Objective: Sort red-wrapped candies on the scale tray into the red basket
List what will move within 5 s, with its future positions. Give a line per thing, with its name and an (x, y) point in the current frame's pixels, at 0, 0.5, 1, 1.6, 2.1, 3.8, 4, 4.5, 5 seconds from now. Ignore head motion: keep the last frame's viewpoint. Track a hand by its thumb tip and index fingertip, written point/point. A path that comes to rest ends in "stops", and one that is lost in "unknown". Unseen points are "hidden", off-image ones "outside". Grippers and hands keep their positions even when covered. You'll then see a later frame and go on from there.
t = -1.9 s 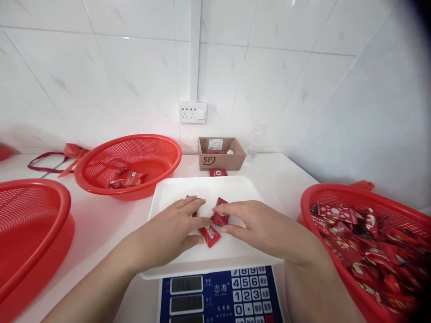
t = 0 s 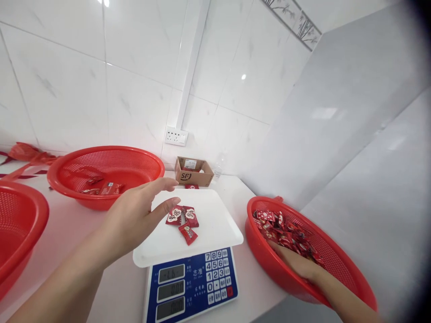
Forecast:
red candy with white dots: hidden hidden (266, 216) (180, 206) (185, 212) stops
left hand: (177, 194)/(176, 187) (180, 199)/(181, 191) (183, 209)/(186, 207) (176, 227)/(179, 227) (177, 229)/(186, 221) (180, 221)/(183, 211) (178, 222)/(183, 212) (180, 217)/(185, 208) unknown

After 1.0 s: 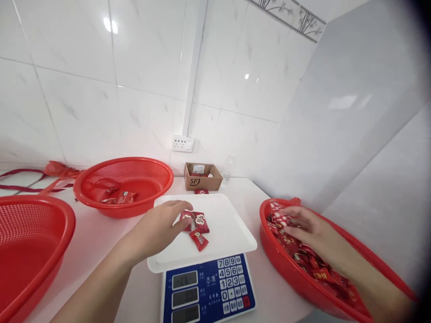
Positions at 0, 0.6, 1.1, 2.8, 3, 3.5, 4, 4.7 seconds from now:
red candy with white dots: (279, 218) (190, 210) (195, 217) stops
left hand: (191, 214)/(194, 212) (187, 232)/(190, 231) (187, 233)/(196, 226) (189, 225)/(193, 216) (188, 226)/(193, 216) (190, 221)/(194, 212) unknown
right hand: (274, 224)/(269, 215) (193, 221)/(191, 211) (202, 247)/(195, 231) unknown

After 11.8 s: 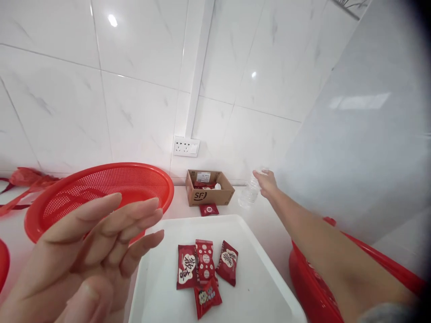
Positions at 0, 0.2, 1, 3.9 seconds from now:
clear plastic water bottle: (251, 189) (242, 184) stops
red candy with white dots: (205, 260) (205, 260) (206, 259) (220, 288)
dark red candy with white label: (228, 262) (228, 262) (227, 265) (246, 299)
left hand: (101, 270)/(110, 203) (114, 260)/(118, 200) outside/(216, 290) outside
right hand: (254, 169)/(256, 168) (244, 170)/(246, 169) (227, 278)/(215, 244) outside

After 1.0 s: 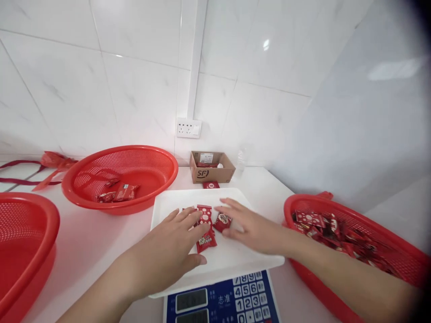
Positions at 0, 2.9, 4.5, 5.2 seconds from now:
red candy with white dots: (205, 216) (214, 231) hidden hidden
dark red candy with white label: (223, 222) (234, 238) hidden hidden
left hand: (202, 255)/(212, 235) (191, 279)/(193, 256) (229, 217)/(221, 211) (171, 169)/(166, 165)
right hand: (222, 229)/(214, 207) (347, 267)/(342, 267) (332, 213)/(331, 208) (328, 215)/(327, 214)

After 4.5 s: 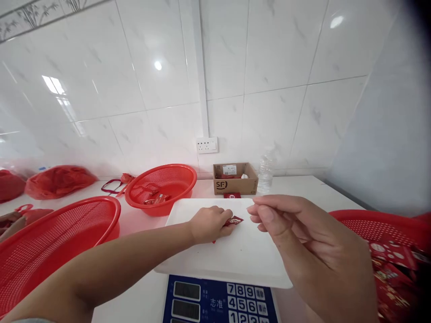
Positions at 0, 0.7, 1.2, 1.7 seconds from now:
left hand: (233, 225)/(229, 220) (183, 180)/(181, 177) (169, 182)/(168, 179) (173, 181)/(173, 180)
right hand: (260, 209)/(252, 203) (256, 211)/(248, 208) (241, 215)/(234, 217) (235, 218)/(229, 221)

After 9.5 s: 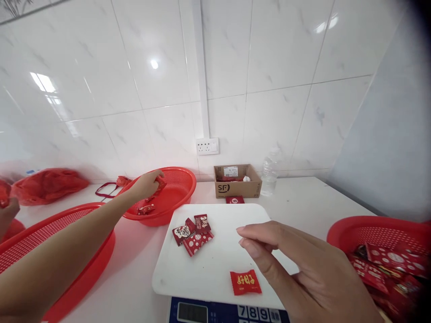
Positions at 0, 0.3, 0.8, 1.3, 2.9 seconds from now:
red candy with white dots: (198, 241) (198, 241) hidden hidden (209, 260)
red candy with yellow lettering: (246, 282) (246, 282) (237, 266) (228, 251) (230, 268)
orange-red candy packet: (160, 182) (187, 216) (201, 222) (222, 232) (218, 237)
left hand: (164, 183)/(163, 180) (181, 195)/(183, 190) unknown
right hand: (249, 240)/(239, 244) (254, 243)/(244, 248) (258, 245)/(246, 247) (260, 249)/(247, 253) (252, 253)/(241, 257)

